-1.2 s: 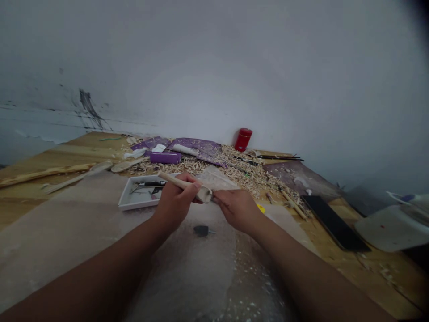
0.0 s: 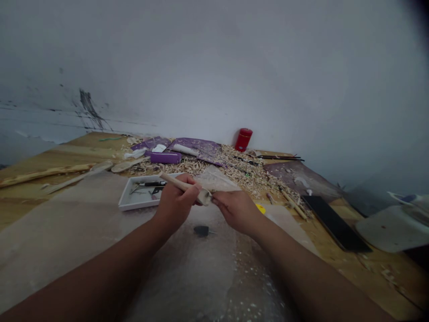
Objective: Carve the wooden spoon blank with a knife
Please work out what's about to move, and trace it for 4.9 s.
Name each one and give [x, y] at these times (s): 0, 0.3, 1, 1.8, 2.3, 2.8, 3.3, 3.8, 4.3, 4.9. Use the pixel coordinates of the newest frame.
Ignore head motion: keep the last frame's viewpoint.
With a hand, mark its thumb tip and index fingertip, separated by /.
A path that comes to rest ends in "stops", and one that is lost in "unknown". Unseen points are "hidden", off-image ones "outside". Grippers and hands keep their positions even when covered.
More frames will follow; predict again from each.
wooden spoon blank: [188, 187] [188, 187] [187, 189] [188, 190] [189, 191] [183, 186] [186, 184] [192, 191] [193, 194] [199, 201]
small metal carving knife: [212, 197] [212, 197] [211, 201] [210, 202] [210, 197] [214, 197] [211, 197] [204, 204] [203, 208] hidden
left hand: [199, 186]/[197, 193] [198, 186]/[196, 192] [197, 187]/[196, 193] [198, 188]/[196, 195] [200, 190]/[197, 197] [196, 185]/[193, 192] [195, 178]/[189, 181] [194, 178]/[197, 190] [198, 179]/[200, 193] [204, 186]/[206, 200]
right hand: [217, 203]/[214, 206] [216, 205]/[214, 208] [216, 206]/[214, 212] [216, 207]/[214, 210] [218, 205]/[218, 208] [220, 199]/[221, 204] [214, 203]/[207, 200] [211, 210]/[204, 206] [213, 211]/[210, 214] [214, 207]/[212, 210]

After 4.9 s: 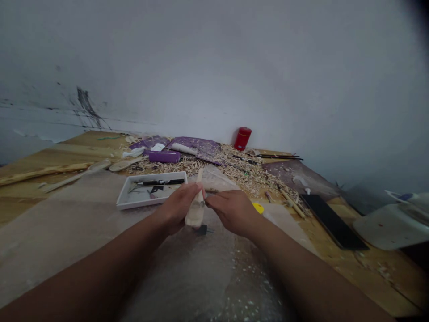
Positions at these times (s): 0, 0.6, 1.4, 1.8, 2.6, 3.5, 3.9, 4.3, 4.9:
wooden spoon blank: [198, 199] [199, 206] [208, 187] [208, 186] [213, 186] stops
small metal carving knife: hidden hidden [213, 196] [213, 198] [213, 204] hidden hidden [215, 207] [215, 209]
left hand: [203, 185]/[205, 198] [211, 192]/[209, 203] [212, 199]/[212, 204] [212, 201]/[208, 204] [211, 196]/[210, 209] [212, 195]/[209, 207] [213, 196]/[205, 211] [211, 196]/[209, 216] [212, 195]/[208, 209]
right hand: [213, 206]/[210, 209] [213, 207]/[213, 209] [212, 203]/[218, 205] [212, 201]/[213, 207] [217, 205]/[212, 212] [214, 200]/[213, 202] [215, 204]/[212, 210] [220, 210]/[214, 218] [215, 202]/[214, 208]

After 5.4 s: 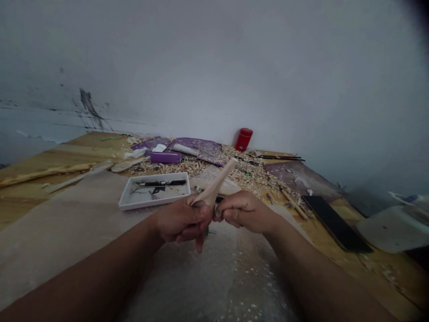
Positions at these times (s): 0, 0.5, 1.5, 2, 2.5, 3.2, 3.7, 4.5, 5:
small metal carving knife: [218, 212] [215, 200] [215, 203] [216, 200] [216, 200] [215, 202] [216, 205] [214, 202] [212, 202]
left hand: [210, 209]/[204, 227] [214, 196]/[215, 207] [215, 199]/[212, 206] [215, 197]/[210, 207] [211, 192]/[214, 204] [213, 196]/[211, 207] [215, 200]/[209, 211] [215, 200]/[212, 207] [213, 201]/[211, 207]
right hand: [225, 214]/[218, 223] [219, 201]/[219, 207] [219, 204]/[216, 211] [220, 203]/[220, 211] [219, 203]/[219, 210] [217, 202]/[214, 205] [220, 206]/[214, 210] [219, 202]/[218, 206] [216, 202]/[217, 207]

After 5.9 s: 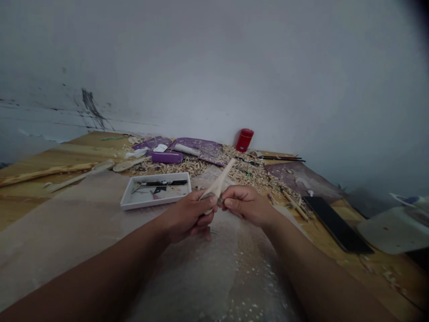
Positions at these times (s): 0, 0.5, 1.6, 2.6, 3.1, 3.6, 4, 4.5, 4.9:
small metal carving knife: [221, 202] [221, 199] [221, 200] [214, 196] [214, 198] [223, 186] [214, 197] [217, 199] [234, 182]
left hand: [217, 197]/[216, 209] [215, 194]/[219, 207] [213, 190]/[216, 205] [205, 187]/[213, 203] [211, 215]/[213, 210] [211, 215]/[214, 210] [214, 214]/[215, 209] [214, 214]/[216, 209] [210, 212]/[212, 211]
right hand: [226, 201]/[224, 208] [224, 200]/[223, 206] [229, 203]/[221, 206] [219, 202]/[215, 207] [220, 200]/[215, 203] [229, 188]/[226, 192] [220, 201]/[214, 204] [224, 200]/[218, 202] [237, 184]/[234, 188]

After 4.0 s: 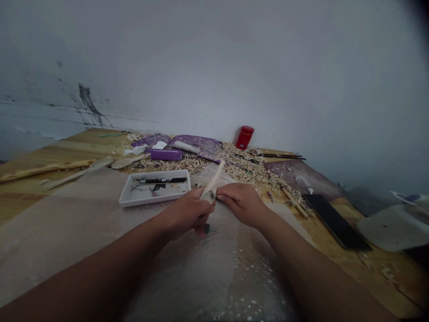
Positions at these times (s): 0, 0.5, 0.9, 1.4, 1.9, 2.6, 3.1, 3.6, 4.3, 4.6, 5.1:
wooden spoon blank: [212, 183] [216, 184] [217, 183] [218, 185] [215, 181] [212, 175] [216, 183] [209, 173] [215, 182] [218, 184] [211, 175]
small metal carving knife: [214, 195] [216, 197] [234, 180] [218, 196] [230, 190] [222, 193] [216, 196] [245, 171] [215, 194] [218, 198] [222, 188]
left hand: [213, 211]/[215, 207] [213, 211]/[215, 207] [209, 210]/[211, 209] [214, 210]/[216, 208] [209, 206]/[211, 207] [208, 204]/[210, 206] [214, 208]/[217, 205] [207, 202]/[211, 199] [215, 206]/[216, 204] [211, 208]/[217, 206] [212, 201]/[215, 199]
right hand: [219, 199]/[214, 202] [224, 198]/[218, 199] [237, 181]/[234, 186] [224, 198]/[218, 200] [237, 186]/[235, 191] [244, 177]/[243, 183] [221, 196]/[220, 202] [243, 175]/[241, 182] [222, 197]/[215, 198] [225, 198]/[218, 202] [227, 190]/[224, 193]

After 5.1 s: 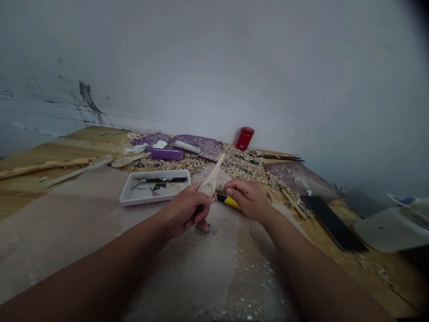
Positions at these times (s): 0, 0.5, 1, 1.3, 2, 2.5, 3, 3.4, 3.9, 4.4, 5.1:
wooden spoon blank: [212, 176] [215, 182] [211, 180] [220, 184] [205, 187] [212, 199] [212, 190] [212, 188] stops
small metal carving knife: [223, 190] [215, 193] [227, 182] [228, 180] [219, 191] [216, 191] [220, 188] stops
left hand: [213, 202]/[216, 200] [216, 207]/[215, 207] [213, 203]/[216, 202] [214, 202]/[219, 202] [212, 191]/[215, 189] [216, 200]/[218, 207] [215, 192]/[220, 202] [212, 186]/[216, 199] stops
right hand: [228, 191]/[224, 194] [222, 197]/[217, 196] [235, 185]/[230, 183] [236, 184]/[231, 183] [225, 191]/[223, 197] [223, 195]/[217, 194] [225, 194]/[221, 195] stops

